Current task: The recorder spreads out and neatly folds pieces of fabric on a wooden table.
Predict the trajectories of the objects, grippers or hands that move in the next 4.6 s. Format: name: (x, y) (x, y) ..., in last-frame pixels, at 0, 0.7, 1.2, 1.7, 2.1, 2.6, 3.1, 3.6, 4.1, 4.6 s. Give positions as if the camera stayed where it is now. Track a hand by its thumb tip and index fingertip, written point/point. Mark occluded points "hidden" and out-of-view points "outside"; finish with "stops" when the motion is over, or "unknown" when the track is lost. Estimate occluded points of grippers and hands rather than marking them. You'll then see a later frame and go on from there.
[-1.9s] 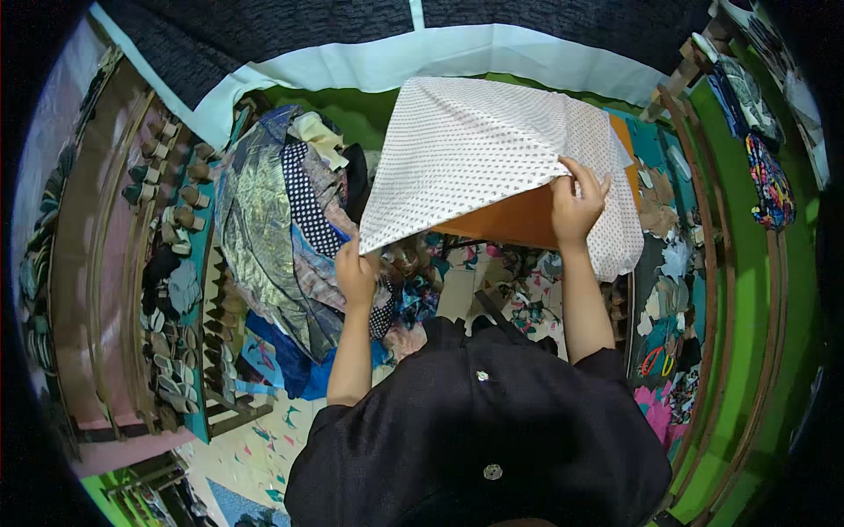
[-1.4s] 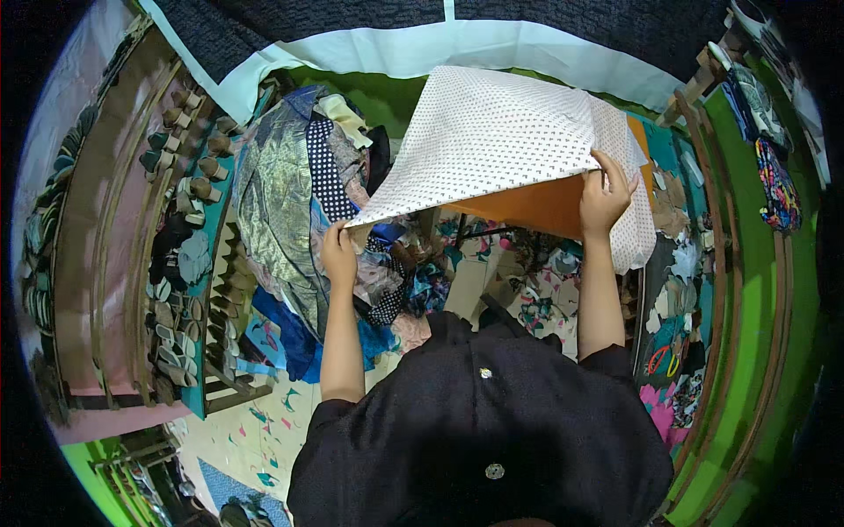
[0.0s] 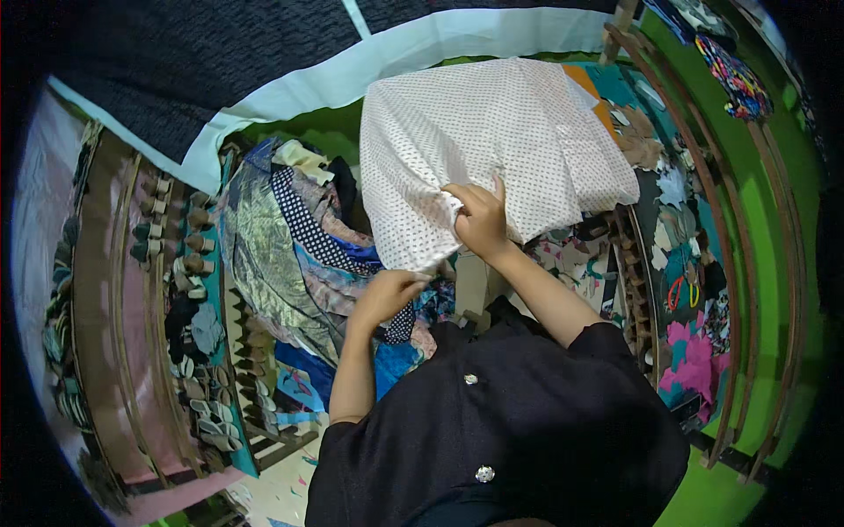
pale pink dotted fabric: (481, 152) (495, 133) (520, 84) (514, 84) (540, 77) (488, 120) (484, 113) (507, 108) (493, 116) (489, 112)
left hand: (424, 287)/(424, 279) (513, 212)/(509, 206) (504, 122)/(509, 110) (461, 85)/(463, 76) (415, 80)/(415, 66) (411, 157)/(413, 140) (412, 149)/(410, 140) (399, 156)/(400, 145) (405, 166)/(408, 149) (395, 158)/(396, 146)
right hand: (462, 207)/(447, 191) (556, 223)/(570, 218) (556, 134)/(563, 118) (583, 174)/(581, 162) (622, 144)/(616, 140) (559, 199)/(564, 196) (558, 169)/(536, 172) (641, 154)/(626, 149) (598, 197)/(613, 182) (603, 210)/(599, 193)

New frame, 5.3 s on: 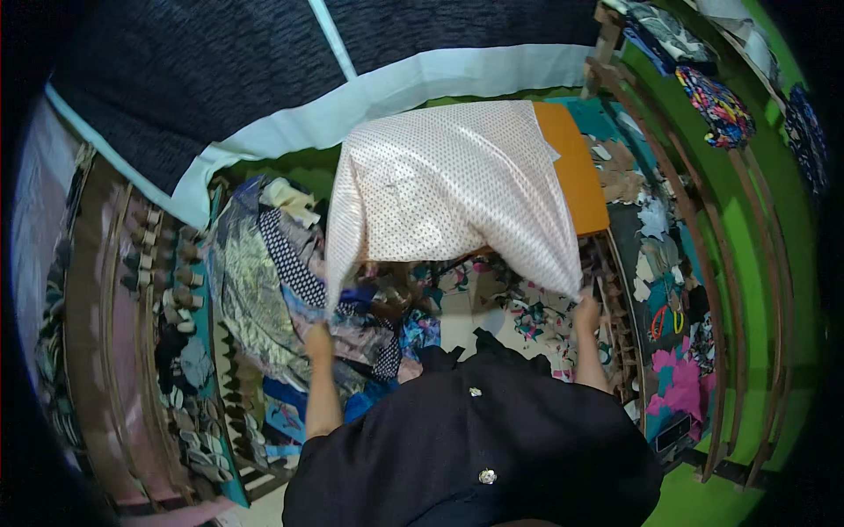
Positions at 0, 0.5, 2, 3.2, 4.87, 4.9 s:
pale pink dotted fabric: (451, 182) (409, 222) (402, 243) (347, 352) (410, 310) (416, 314)
left hand: (326, 327)/(324, 327) (360, 308)/(357, 304) (466, 364)/(462, 361) (248, 360)/(238, 345) (249, 221)/(249, 219) (250, 221)/(250, 219)
right hand: (584, 304)/(582, 296) (560, 239)/(551, 238) (399, 312)/(390, 311) (417, 300)/(407, 268) (536, 379)/(558, 369) (542, 379)/(566, 369)

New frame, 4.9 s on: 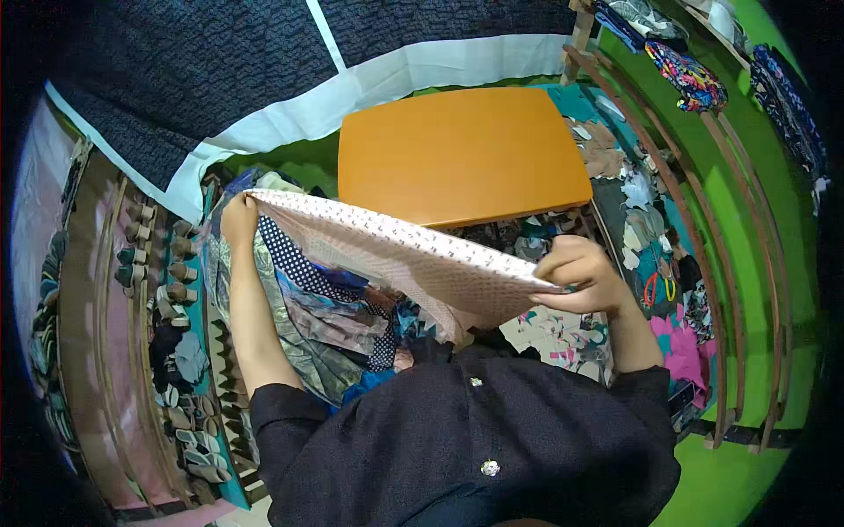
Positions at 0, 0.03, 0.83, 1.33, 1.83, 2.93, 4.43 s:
pale pink dotted fabric: (409, 261) (415, 264) (452, 183) (462, 162) (469, 135) (471, 165) (464, 125)
left hand: (247, 195)/(246, 196) (248, 196)/(247, 196) (272, 126)/(283, 123) (270, 109)/(286, 103) (271, 85)/(275, 81) (383, 178)/(379, 173) (360, 137)/(359, 135)
right hand: (542, 310)/(563, 298) (549, 309)/(571, 295) (636, 122)/(642, 128) (659, 108)/(660, 110) (671, 98)/(672, 97) (547, 157)/(551, 146) (552, 119)/(555, 115)

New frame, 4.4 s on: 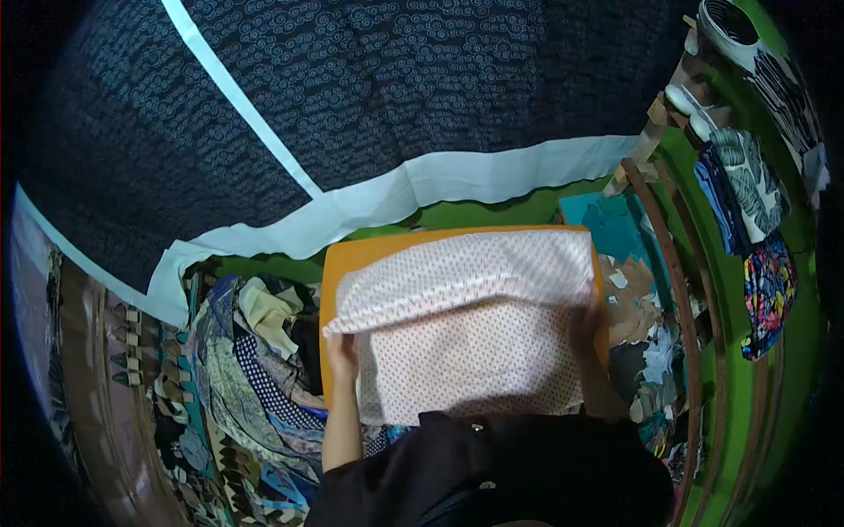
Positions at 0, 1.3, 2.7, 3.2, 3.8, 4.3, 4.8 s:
pale pink dotted fabric: (464, 323) (452, 299) (460, 327) (468, 305) (469, 303) (458, 311) (457, 325)
left hand: (337, 331)/(338, 317) (409, 246)/(406, 239) (405, 407)/(402, 398) (395, 335)/(391, 321) (332, 209)/(335, 203) (291, 341)/(305, 331) (347, 369)/(333, 356)
right hand: (578, 304)/(583, 293) (523, 256)/(531, 235) (557, 394)/(559, 387) (549, 336)/(550, 333) (595, 232)/(599, 229) (608, 334)/(607, 324) (573, 377)/(573, 372)

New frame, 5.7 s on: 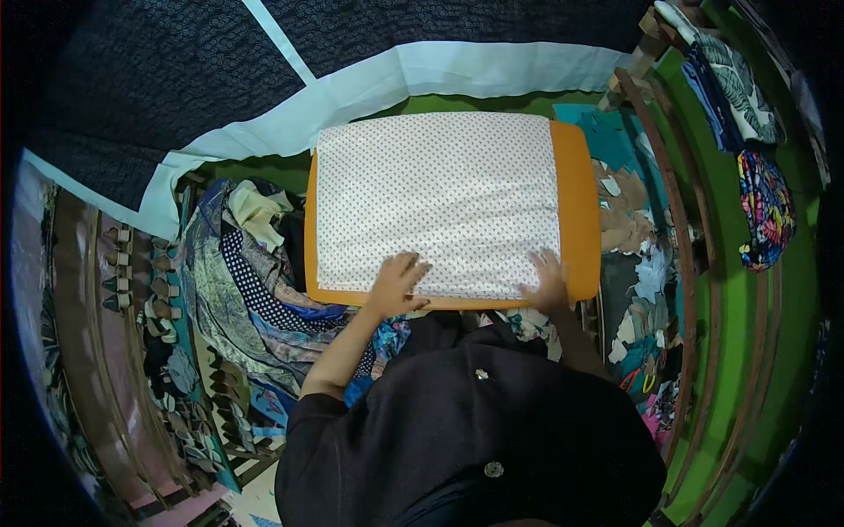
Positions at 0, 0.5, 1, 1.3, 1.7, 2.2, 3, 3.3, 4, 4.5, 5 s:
pale pink dotted fabric: (438, 204) (438, 204) (439, 199) (432, 200) (431, 199) (438, 227) (417, 397) (409, 375) (444, 268) (432, 135) (436, 157)
left hand: (426, 303)/(426, 266) (433, 308)/(432, 268) (423, 264)/(422, 256) (428, 267)/(423, 251) (402, 258)/(407, 248) (405, 284)/(409, 273) (346, 377)/(350, 365) (326, 341)/(332, 321) (303, 166)/(307, 160) (325, 94)/(325, 94) (366, 188)/(370, 181)
right hand: (524, 281)/(544, 249) (510, 304)/(508, 272) (519, 274)/(517, 261) (514, 283)/(512, 265) (519, 269)/(513, 258) (521, 330)/(514, 312) (531, 400)/(514, 387) (556, 362)/(538, 346) (591, 183)/(572, 168) (561, 111)/(547, 96) (525, 210)/(520, 194)

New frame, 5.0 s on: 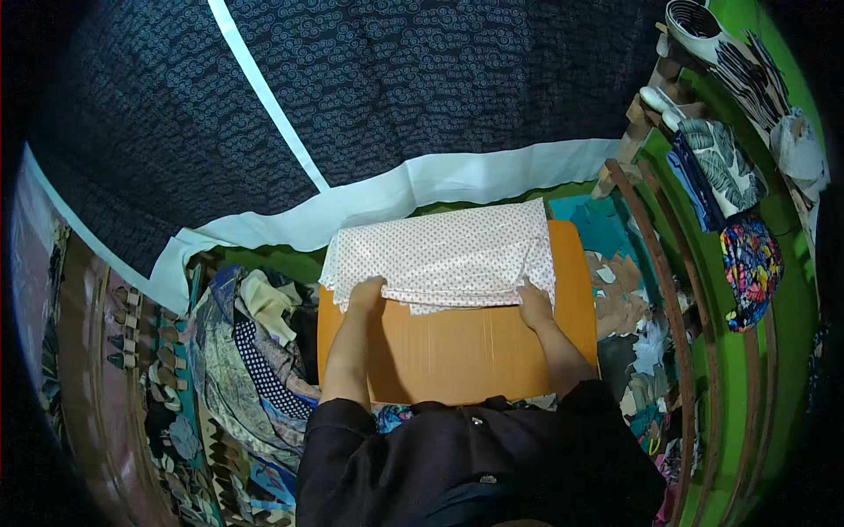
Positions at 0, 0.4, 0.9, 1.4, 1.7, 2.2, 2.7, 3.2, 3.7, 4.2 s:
pale pink dotted fabric: (442, 260) (440, 270) (440, 306) (428, 294) (435, 296) (436, 302) stops
left hand: (379, 289)/(383, 283) (378, 319)/(382, 307) (351, 300)/(361, 288) (348, 321)/(357, 308) (348, 347)/(350, 333) (352, 367)/(355, 354) (393, 347)/(380, 327) (350, 336)/(336, 319) (342, 342)/(311, 332) (378, 363)/(380, 350)
right hand: (524, 303)/(519, 290) (531, 310)/(527, 295) (547, 290)/(540, 281) (531, 315)/(522, 298) (538, 334)/(532, 316) (547, 344)/(536, 322) (569, 273)/(577, 272) (528, 318)/(534, 298) (539, 338)/(556, 326) (515, 366)/(519, 343)

